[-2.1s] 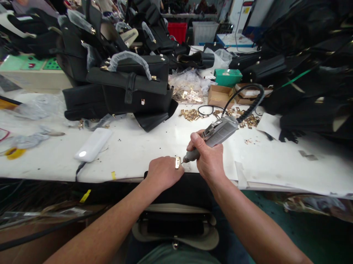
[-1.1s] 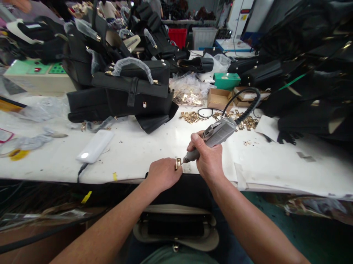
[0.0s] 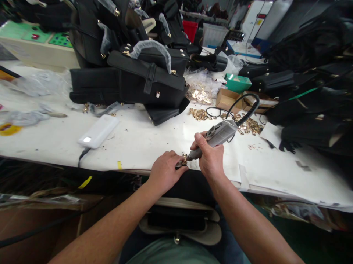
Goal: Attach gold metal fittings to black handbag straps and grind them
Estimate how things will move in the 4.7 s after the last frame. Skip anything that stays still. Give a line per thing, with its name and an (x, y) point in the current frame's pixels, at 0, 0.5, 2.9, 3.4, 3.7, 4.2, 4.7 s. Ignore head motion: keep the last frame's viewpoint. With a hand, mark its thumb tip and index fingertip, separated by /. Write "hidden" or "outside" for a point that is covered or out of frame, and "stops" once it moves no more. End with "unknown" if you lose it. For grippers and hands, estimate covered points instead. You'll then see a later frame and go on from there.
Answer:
gray corded electric screwdriver: (213, 139) (212, 139) (205, 142) stops
black handbag with beige lining: (181, 204) (181, 204) (289, 219) outside stops
right hand: (196, 134)/(199, 137) (192, 136)/(194, 139) outside outside (253, 157)/(247, 153) outside/(302, 158) outside/(287, 170)

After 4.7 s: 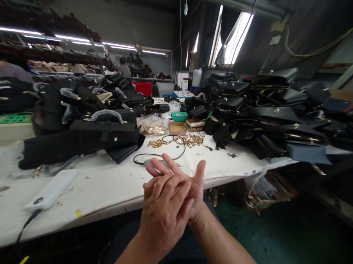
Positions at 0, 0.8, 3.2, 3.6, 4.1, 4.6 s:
black handbag with plastic-wrapped handle: (104, 136) (104, 136) (116, 181) (146, 225) (155, 222) (151, 218)
left hand: (190, 195)/(193, 183) (179, 198)/(185, 186) unknown
right hand: (204, 161)/(163, 155) (191, 164)/(162, 163) (141, 153)/(141, 150) (169, 201)/(170, 198) (167, 194)/(163, 184) (156, 199)/(151, 192)

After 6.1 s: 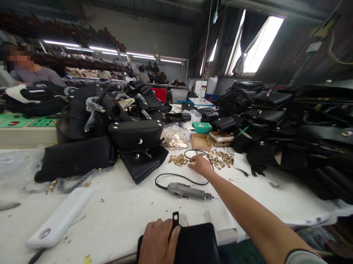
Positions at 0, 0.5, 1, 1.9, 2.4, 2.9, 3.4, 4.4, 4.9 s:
black handbag with plastic-wrapped handle: (182, 248) (184, 260) outside outside outside outside outside outside (183, 259)
gold metal fitting: hidden hidden (184, 202) (176, 216) (176, 216) (176, 216) (176, 216) (176, 216) (177, 211)
left hand: (175, 227)/(174, 232) (174, 217)/(178, 224) (176, 214)/(177, 208) (175, 215)/(178, 210) (175, 214)/(178, 212) (174, 213)/(178, 213) (175, 213)/(177, 210) (175, 211)/(177, 214) (178, 207)/(176, 208)
right hand: (190, 164)/(192, 161) (191, 160)/(193, 160) (188, 193)/(185, 198) (178, 214)/(177, 216) (179, 213)/(174, 217) (177, 211)/(174, 215) (180, 220)/(177, 222) (180, 221)/(185, 229) (177, 217)/(180, 220)

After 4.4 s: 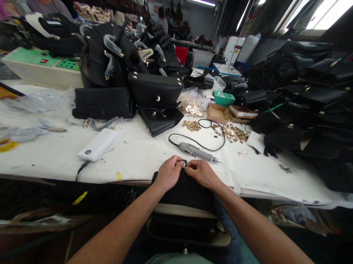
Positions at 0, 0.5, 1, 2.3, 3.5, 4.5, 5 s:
black handbag with plastic-wrapped handle: (185, 205) (186, 191) (187, 203) (191, 203) (191, 208) (192, 187) (193, 191)
left hand: (184, 161)/(185, 163) (187, 158)/(185, 160) (187, 161)/(186, 162) (187, 178)/(191, 173) (189, 181)/(192, 175) (183, 178)/(189, 172) (185, 179)/(191, 173)
right hand: (188, 168)/(190, 174) (185, 165)/(187, 168) (187, 162)/(185, 161) (191, 162)/(189, 162) (193, 165)/(190, 163) (233, 139)/(230, 137) (230, 139)/(228, 139)

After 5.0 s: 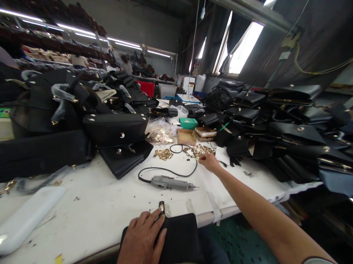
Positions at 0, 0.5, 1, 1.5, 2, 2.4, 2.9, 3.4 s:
black handbag with plastic-wrapped handle: (171, 242) outside outside outside outside outside (170, 262) (171, 254)
gold metal backing plate: (199, 158) (165, 203) (162, 211) (163, 212) (162, 209) stops
right hand: (200, 162)/(199, 162) (164, 203)/(164, 202) (161, 205)/(162, 206) (162, 205)/(164, 207) (163, 204)/(163, 208) (165, 203)/(164, 206) (165, 202)/(163, 207) (168, 193)/(166, 191)

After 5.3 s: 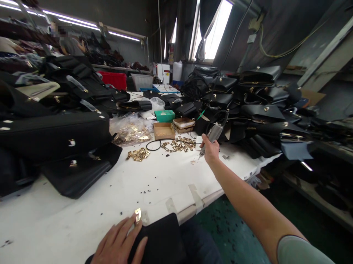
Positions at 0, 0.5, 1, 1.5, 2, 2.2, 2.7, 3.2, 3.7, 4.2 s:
gray corded electric screwdriver: (211, 139) (165, 184) (158, 193) (158, 192) (156, 190) (158, 179) (147, 178) (135, 186) (126, 190) (181, 157)
black handbag with plastic-wrapped handle: hidden outside outside outside outside outside outside outside outside (147, 258)
right hand: (203, 135)/(206, 141) (157, 175)/(161, 180) (149, 182)/(155, 187) (148, 182)/(155, 188) (146, 182)/(153, 187) (146, 175)/(152, 181) (131, 181)/(137, 186) (119, 199)/(125, 208) (105, 207)/(116, 207) (168, 157)/(171, 165)

